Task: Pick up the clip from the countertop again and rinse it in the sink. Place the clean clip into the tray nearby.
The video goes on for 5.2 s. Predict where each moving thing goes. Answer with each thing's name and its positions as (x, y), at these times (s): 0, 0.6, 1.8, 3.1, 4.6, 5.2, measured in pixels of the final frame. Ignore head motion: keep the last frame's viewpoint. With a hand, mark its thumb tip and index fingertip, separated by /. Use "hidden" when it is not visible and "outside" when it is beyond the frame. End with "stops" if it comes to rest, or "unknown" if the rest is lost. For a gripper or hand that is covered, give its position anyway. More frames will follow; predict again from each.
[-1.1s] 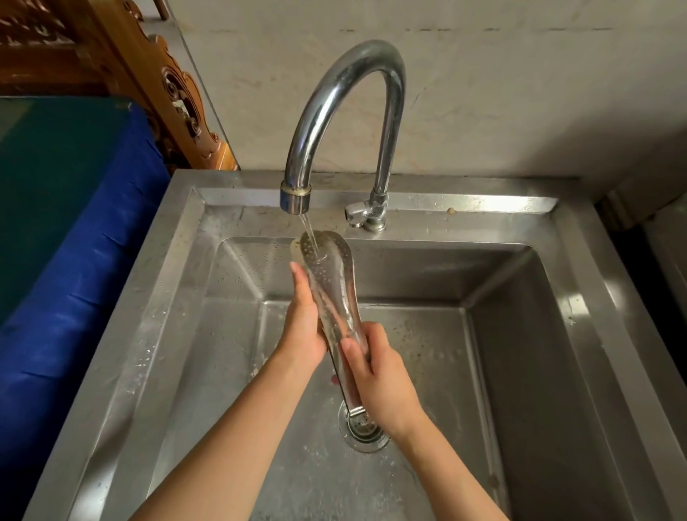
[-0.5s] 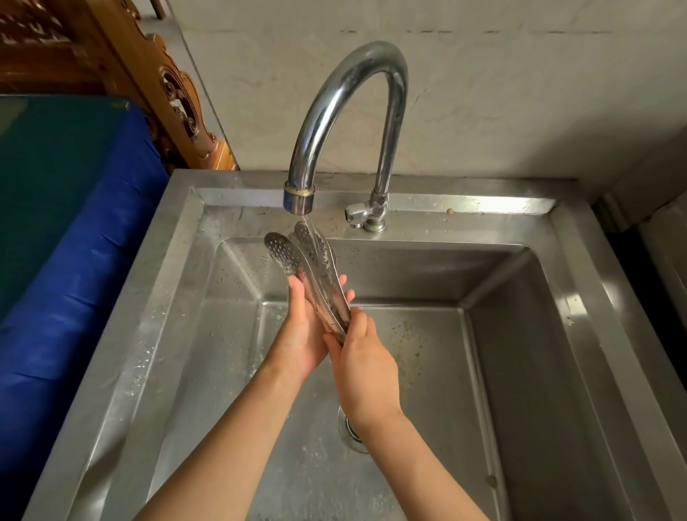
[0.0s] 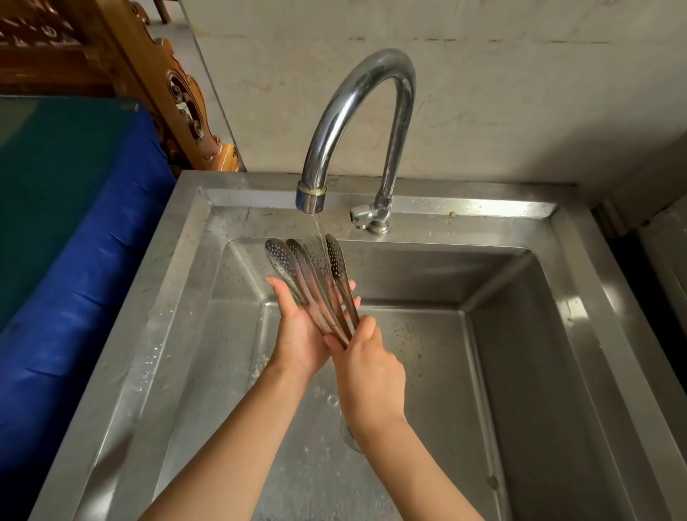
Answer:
perforated metal tongs: (339, 306) (323, 328) (320, 333) outside outside outside
perforated metal tongs: (318, 308) (319, 328) (318, 333) outside outside outside
left hand: (273, 275)/(346, 273) (330, 285)/(337, 278) (322, 273)/(336, 288) outside outside outside
right hand: (325, 331)/(355, 333) (359, 285)/(361, 304) (359, 232)/(364, 237) outside outside outside

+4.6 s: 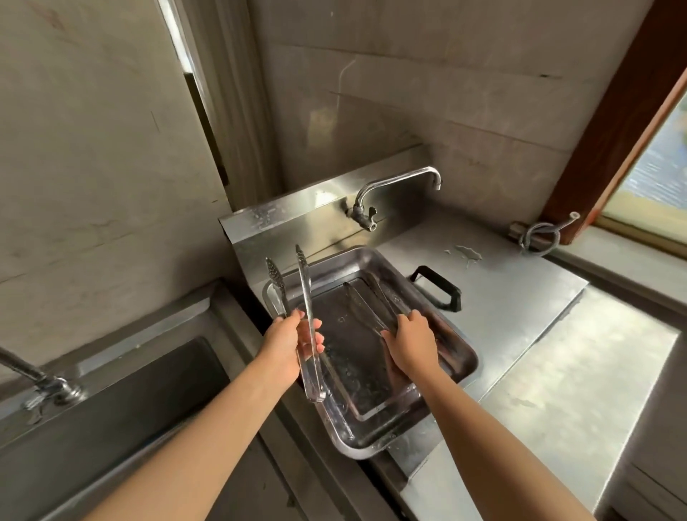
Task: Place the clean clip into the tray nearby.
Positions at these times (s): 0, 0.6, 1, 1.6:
perforated metal tongs: (302, 328) (313, 316) (319, 319) (339, 335)
left hand: (301, 312)/(307, 315) (311, 298)/(315, 299) (294, 286)/(311, 292) (288, 321)/(292, 314)
right hand: (383, 326)/(395, 325) (322, 352)/(333, 326) (347, 351)/(347, 336) (347, 348)/(358, 346)

